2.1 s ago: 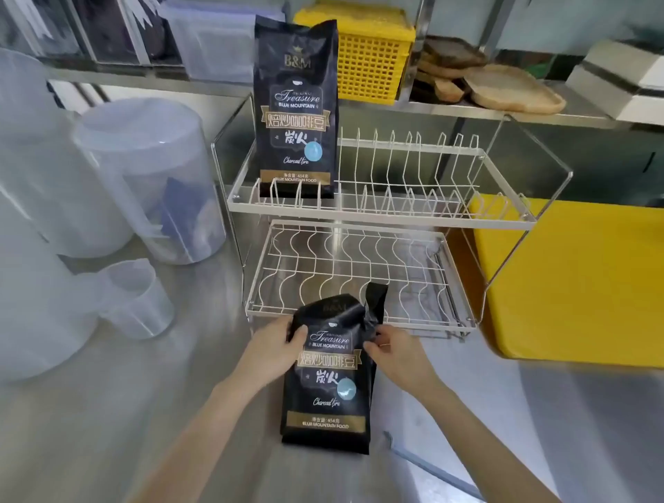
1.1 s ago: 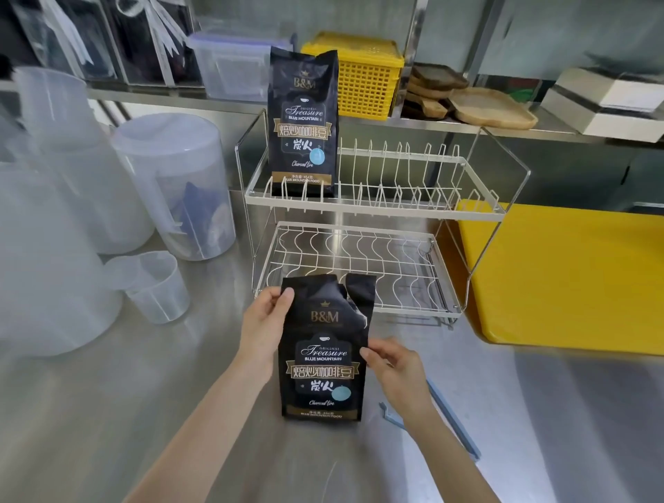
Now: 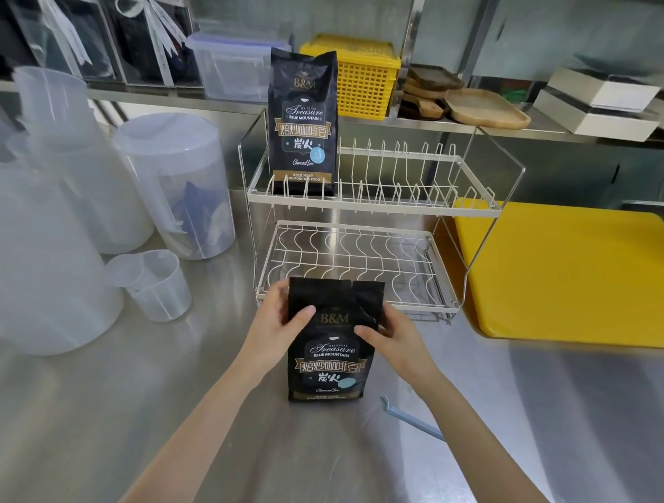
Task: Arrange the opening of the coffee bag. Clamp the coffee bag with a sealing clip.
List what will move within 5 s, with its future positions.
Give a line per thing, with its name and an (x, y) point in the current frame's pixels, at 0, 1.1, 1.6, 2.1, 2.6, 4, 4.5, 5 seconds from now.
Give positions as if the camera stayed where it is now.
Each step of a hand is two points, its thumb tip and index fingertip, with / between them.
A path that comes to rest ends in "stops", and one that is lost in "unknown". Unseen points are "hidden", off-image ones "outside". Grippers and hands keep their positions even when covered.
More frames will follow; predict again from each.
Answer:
black coffee bag: (332, 342) (329, 348) (327, 353) (327, 362) (326, 377) stops
light blue sealing clip: (415, 420) (415, 420) (415, 420) (415, 420) (415, 420) (415, 420) (415, 420) (432, 414)
left hand: (314, 309)/(308, 289) (302, 320)/(308, 318) (297, 318)/(291, 316) (307, 350)/(301, 310) (299, 341)/(301, 341) (331, 337)/(333, 333) stops
right hand: (354, 323)/(360, 303) (364, 328)/(364, 327) (365, 329)/(360, 327) (353, 342)/(354, 319) (363, 340)/(358, 331) (354, 357)/(354, 335) (385, 357)/(387, 332) (430, 440)/(435, 409)

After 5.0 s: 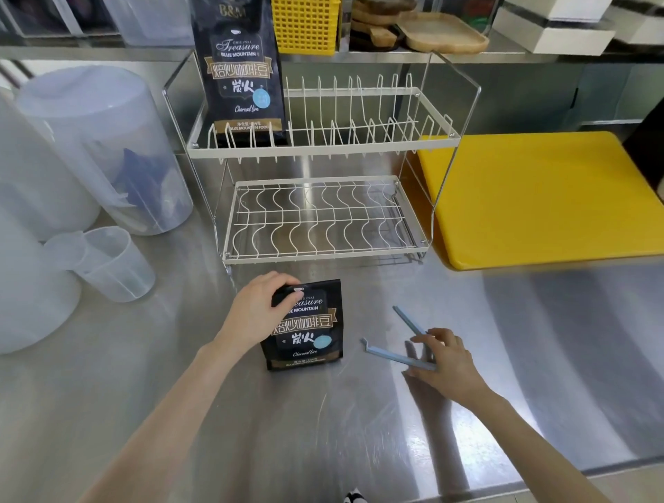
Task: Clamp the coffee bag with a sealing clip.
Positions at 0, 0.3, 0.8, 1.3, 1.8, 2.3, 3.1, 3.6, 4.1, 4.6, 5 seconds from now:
light blue sealing clip: (407, 345) (401, 340) (380, 283) (311, 279) (289, 296) (281, 297) (267, 301) (265, 303) (267, 304) stops
left hand: (300, 290)/(299, 284) (293, 293)/(301, 282) (274, 303)/(282, 284) (272, 311)/(266, 293) (271, 315)/(257, 294) (267, 306)/(260, 283) (261, 305)/(256, 302) (264, 309)/(257, 307) (266, 306)/(258, 309) (271, 311)/(256, 320) (267, 313)/(255, 315)
right hand: (409, 370)/(412, 342) (413, 359)/(409, 350) (386, 299)/(385, 294) (333, 287)/(329, 269) (312, 297)/(304, 277) (300, 299)/(293, 281) (268, 301)/(270, 291) (270, 304)/(272, 296) (273, 305)/(273, 297) stops

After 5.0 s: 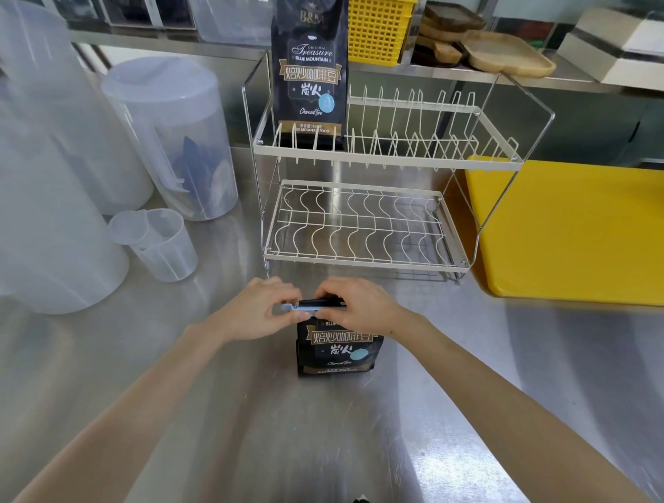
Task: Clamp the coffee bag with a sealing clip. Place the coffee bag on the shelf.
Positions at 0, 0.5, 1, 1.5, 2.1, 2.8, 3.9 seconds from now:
black coffee bag: (337, 341) (337, 341) (336, 340) (337, 334) (336, 325) (384, 190) (391, 81)
light blue sealing clip: (316, 308) (316, 307) (316, 305) (337, 299) (336, 288) (391, 134) (399, 31)
left hand: (309, 313)/(296, 313) (303, 309)/(294, 313) (303, 308)/(302, 299) (310, 325)/(298, 290) (315, 332)/(292, 291) (350, 189)/(325, 133) (366, 77)/(350, 37)
right hand: (316, 310)/(315, 301) (315, 308)/(315, 299) (313, 306)/(311, 295) (366, 318)/(376, 280) (361, 322)/(357, 316) (424, 185)/(422, 166) (421, 72)/(419, 68)

